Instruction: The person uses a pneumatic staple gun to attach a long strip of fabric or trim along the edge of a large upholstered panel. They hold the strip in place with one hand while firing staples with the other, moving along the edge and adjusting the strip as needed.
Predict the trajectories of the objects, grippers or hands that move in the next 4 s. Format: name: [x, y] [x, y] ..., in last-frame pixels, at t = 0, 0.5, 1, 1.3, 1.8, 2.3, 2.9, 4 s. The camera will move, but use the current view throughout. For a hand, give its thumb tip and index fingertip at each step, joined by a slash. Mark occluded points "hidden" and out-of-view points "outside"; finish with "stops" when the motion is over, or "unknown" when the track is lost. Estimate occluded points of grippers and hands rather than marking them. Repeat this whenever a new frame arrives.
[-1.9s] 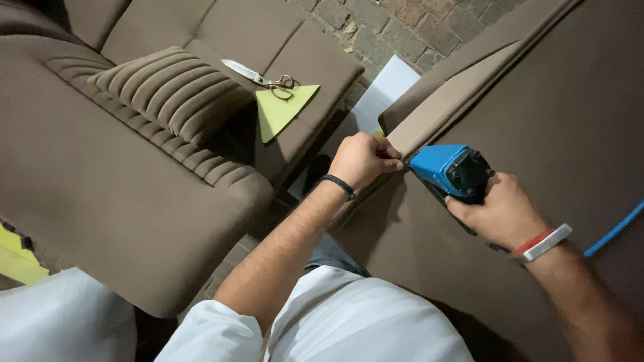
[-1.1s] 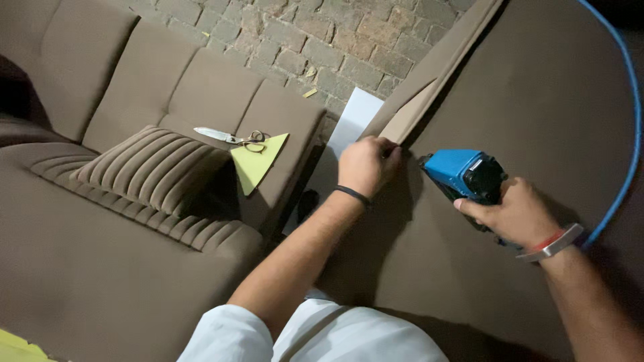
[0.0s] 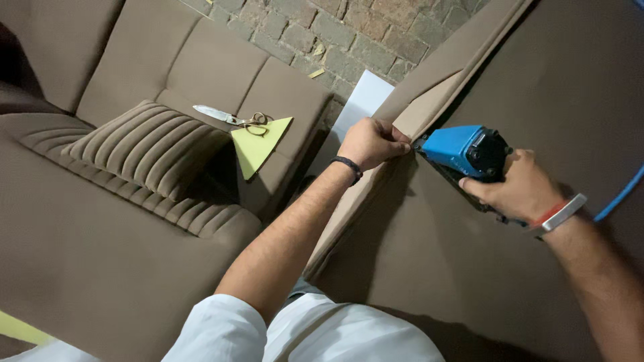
blue pneumatic staple gun: [466, 158] [475, 157] [513, 124] [514, 123] [494, 122] [494, 125] [539, 86] [526, 85]
long brown fabric trim strip: [423, 136] [424, 133] [439, 110] [440, 114] [440, 117] [440, 120] [469, 83] [455, 97]
left hand: [404, 148]/[402, 143] [408, 150]/[405, 143] [430, 113]/[424, 110] [432, 117]/[427, 114] [431, 121]/[425, 117] [433, 122]/[427, 118] [473, 77]/[465, 75] [460, 89]/[452, 87]
right hand: [468, 187]/[480, 184] [476, 186]/[494, 186] [507, 157]/[520, 159] [506, 154]/[523, 159] [496, 154]/[510, 152] [500, 158]/[519, 158] [531, 120]/[556, 122] [525, 121]/[543, 123]

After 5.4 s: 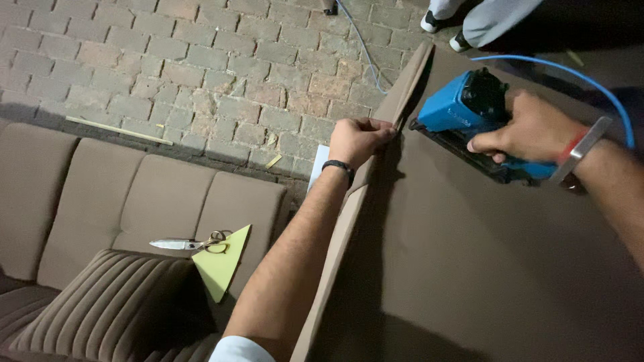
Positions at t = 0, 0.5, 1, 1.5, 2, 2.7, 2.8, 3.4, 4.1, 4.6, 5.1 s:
blue pneumatic staple gun: [467, 111] [452, 112] [451, 111] [468, 92] [469, 84] [475, 81] [478, 81] [467, 86] [493, 45] [482, 49] [484, 46]
long brown fabric trim strip: [383, 152] [381, 157] [382, 156] [401, 125] [389, 145] [391, 145] [391, 145] [391, 146] [390, 131] [396, 131] [398, 128]
left hand: [389, 132]/[386, 131] [391, 135]/[390, 130] [392, 137]/[390, 131] [403, 130]/[399, 124] [401, 112]/[398, 112] [402, 112]/[399, 111] [401, 112]/[399, 112] [403, 110]/[403, 109] [412, 78]/[408, 80] stops
right hand: [470, 147]/[489, 135] [455, 150]/[477, 140] [459, 147]/[476, 144] [469, 131]/[487, 122] [479, 119]/[508, 89] [482, 122]/[502, 96] [485, 121]/[507, 96] [478, 122]/[501, 102] [495, 87]/[506, 77] [488, 90]/[507, 67] [491, 86]/[510, 77]

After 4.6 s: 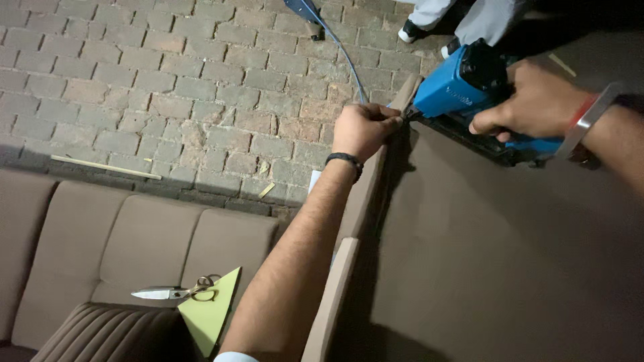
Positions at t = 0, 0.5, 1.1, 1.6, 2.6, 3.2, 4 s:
blue pneumatic staple gun: [467, 88] [469, 84] [484, 63] [477, 120] [509, 160] stops
long brown fabric trim strip: [383, 171] [385, 168] [396, 137] [377, 159] [371, 182] [385, 177] [385, 185]
left hand: [395, 122]/[393, 119] [397, 120]/[394, 117] [402, 129]/[400, 89] [386, 152]/[377, 144] [374, 155]/[376, 153] [392, 143]/[382, 144] [391, 143]/[383, 150]
right hand: [478, 128]/[496, 103] [481, 123]/[500, 112] [485, 98]/[486, 100] [479, 145]/[488, 97] [388, 170]/[397, 133] [405, 154]/[403, 138] [403, 148]/[402, 138]

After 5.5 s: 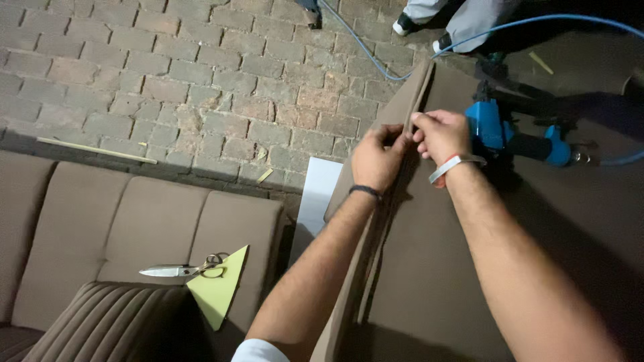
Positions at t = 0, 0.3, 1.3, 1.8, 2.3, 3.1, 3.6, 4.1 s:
long brown fabric trim strip: [395, 168] [405, 152] [400, 155] [398, 155] [374, 196] [343, 277] stops
left hand: [408, 135]/[399, 128] [409, 154]/[401, 120] [402, 155]/[398, 117] [399, 155]/[395, 119] [426, 94]/[424, 57] [346, 309]/[345, 269] outside/[280, 349] outside
right hand: [416, 115]/[418, 122] [420, 120]/[422, 122] [408, 125]/[407, 125] [405, 118]/[405, 121] [436, 114]/[436, 117] [377, 184]/[378, 184] [387, 256]/[387, 255] [366, 361]/[364, 356]

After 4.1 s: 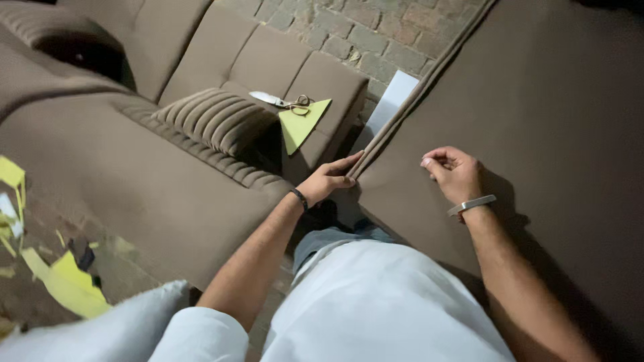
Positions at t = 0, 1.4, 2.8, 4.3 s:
left hand: [352, 182]/[362, 153] [477, 255]/[489, 208] outside outside
right hand: [425, 161]/[425, 157] [538, 293]/[540, 291] outside outside

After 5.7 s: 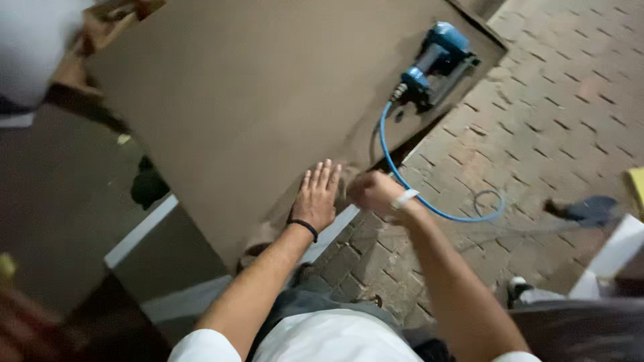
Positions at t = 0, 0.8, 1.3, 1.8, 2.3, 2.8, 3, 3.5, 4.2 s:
blue pneumatic staple gun: [437, 66] [439, 42] [449, 40] stops
large brown fabric panel cover: [282, 90] [282, 90] [280, 61] [301, 88] [292, 102] [288, 113] [277, 113] [267, 110] [270, 109]
left hand: [328, 199]/[334, 166] [329, 188]/[337, 164] [300, 153]/[297, 159] [332, 190]/[333, 187] [336, 202]/[338, 199] [342, 214]/[338, 216] [345, 221]/[342, 223] [337, 210]/[341, 195] [363, 182]/[362, 147]
right hand: [358, 197]/[351, 196] [393, 89]/[417, 61] [371, 161]/[345, 128] [363, 178]/[362, 168] [358, 180]/[365, 176] [389, 189]/[388, 181] [389, 177]/[381, 180] [395, 183]/[384, 178] [343, 192]/[349, 174]

